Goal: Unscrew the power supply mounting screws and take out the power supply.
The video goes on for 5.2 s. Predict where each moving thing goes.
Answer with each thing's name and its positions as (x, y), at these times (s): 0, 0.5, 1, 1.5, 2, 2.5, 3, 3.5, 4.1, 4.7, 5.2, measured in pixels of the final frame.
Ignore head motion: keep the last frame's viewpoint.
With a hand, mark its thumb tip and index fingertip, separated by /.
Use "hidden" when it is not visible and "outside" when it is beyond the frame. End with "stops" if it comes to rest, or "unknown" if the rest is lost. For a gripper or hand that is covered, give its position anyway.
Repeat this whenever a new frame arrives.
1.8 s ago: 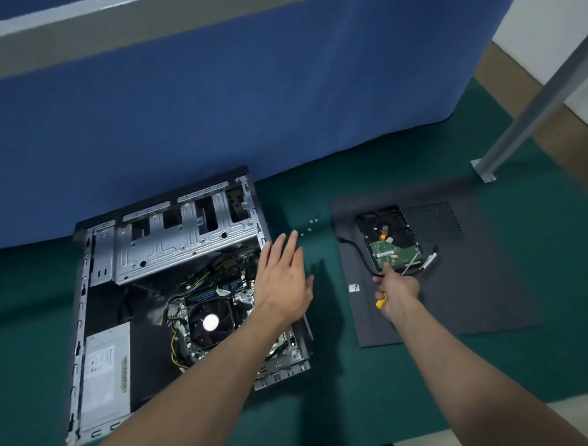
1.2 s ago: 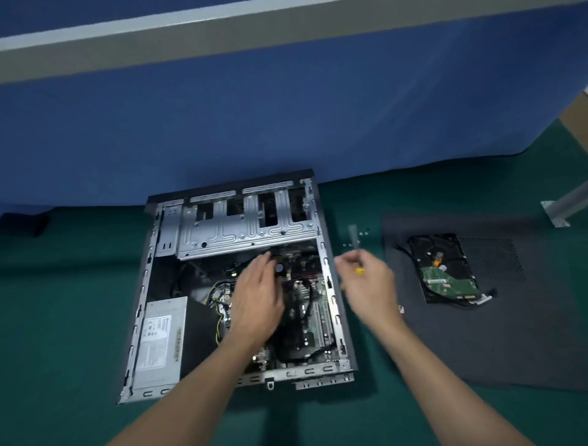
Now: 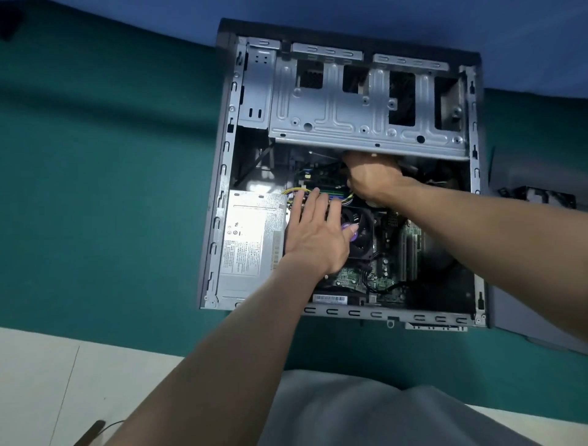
yellow-handled screwdriver: hidden hidden hidden hidden hidden hidden (350, 173) (424, 194) outside outside outside
black cable with connectors: (393, 232) (397, 228) (399, 225) (402, 221) (397, 230) (400, 222) (391, 237) (383, 223) (504, 161) outside (563, 212)
left hand: (352, 217)/(334, 192) (352, 218)/(335, 195) (352, 217)/(335, 195) (352, 217)/(335, 195) (353, 217)/(334, 196) (352, 216)/(334, 196) (353, 217)/(334, 197) (382, 234)/(366, 198) (545, 163)/(518, 183) outside (516, 241)/(491, 208)
right hand: (353, 173)/(343, 158) (352, 172)/(346, 156) (352, 170)/(344, 152) (352, 164)/(343, 144) (353, 172)/(348, 160) (349, 165)/(344, 149) (352, 176)/(356, 177) (408, 191)/(412, 191) outside/(583, 155) outside outside/(581, 229)

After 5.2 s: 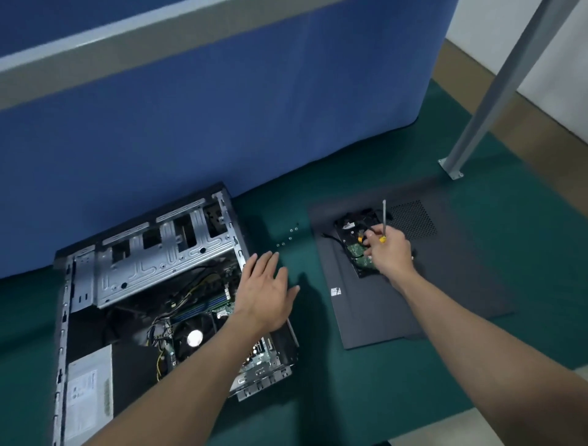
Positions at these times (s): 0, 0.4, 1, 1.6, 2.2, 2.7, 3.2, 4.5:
yellow-handled screwdriver: (383, 234) (353, 259) (167, 389) outside outside outside stops
left hand: (298, 280)/(284, 262) (296, 291)/(285, 267) (105, 436)/(104, 397) outside (90, 443)/outside (94, 441)/outside (93, 443)/outside outside
right hand: (370, 232)/(366, 236) (357, 276)/(353, 262) (160, 399)/(161, 369) outside outside outside outside outside

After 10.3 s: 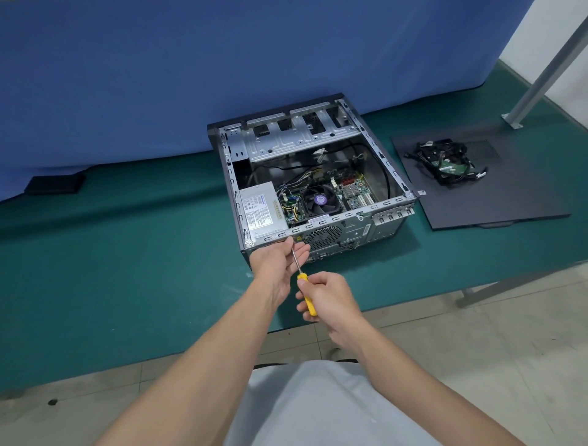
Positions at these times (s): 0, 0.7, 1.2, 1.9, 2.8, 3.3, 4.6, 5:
yellow-handled screwdriver: (302, 277) (357, 236) (400, 208) (394, 155) (388, 139) (354, 152) (271, 308) (270, 306)
small silver screw: (293, 244) (313, 236) (370, 212) hidden (382, 149) hidden hidden hidden
left hand: (293, 245)/(298, 246) (311, 239)/(314, 244) (366, 216)/(363, 217) (364, 167)/(359, 197) (364, 168)/(359, 192) (322, 205)/(311, 207) (265, 281)/(269, 279) (269, 279)/(272, 277)
right hand: (300, 281)/(297, 285) (329, 233)/(333, 245) (374, 209)/(372, 216) (394, 161)/(396, 164) (384, 141)/(389, 142) (349, 154)/(354, 158) (272, 306)/(264, 317) (270, 305)/(265, 312)

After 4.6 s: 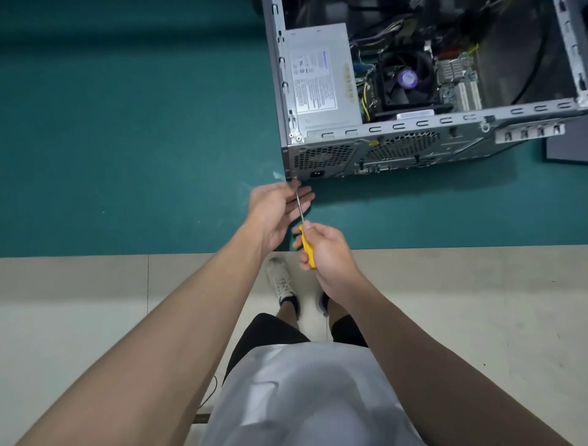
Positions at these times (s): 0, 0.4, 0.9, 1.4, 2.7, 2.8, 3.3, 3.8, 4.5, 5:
right hand: (304, 224)/(292, 235) (302, 222)/(294, 231) (303, 234)/(283, 242) (301, 241)/(294, 254) (298, 250)/(292, 241) (293, 252)/(298, 241) (294, 255)/(298, 237) (295, 248)/(293, 239) (292, 247)/(302, 239) (292, 246)/(300, 237)

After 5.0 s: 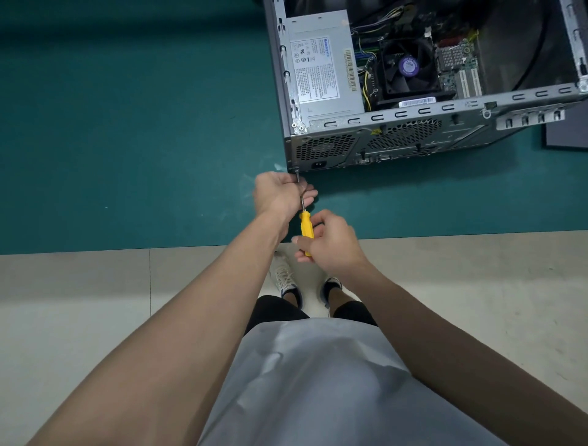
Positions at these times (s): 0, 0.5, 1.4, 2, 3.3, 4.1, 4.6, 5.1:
yellow-handled screwdriver: (304, 214) (306, 214) (311, 213) (313, 213) outside (502, 1) (507, 84) hidden
small silver screw: (297, 172) (296, 173) (297, 174) (297, 175) hidden hidden outside hidden
left hand: (303, 185)/(306, 184) (305, 189)/(306, 182) (305, 184)/(306, 179) (300, 175)/(300, 176) (502, 23)/(472, 40) (454, 44)/(426, 80) (452, 43)/(430, 79) (456, 52)/(425, 62)
right hand: (295, 237)/(303, 228) (300, 238)/(302, 225) (303, 229)/(312, 221) (307, 224)/(314, 216) outside (507, 13)/(509, 13) (519, 84)/(514, 87) outside

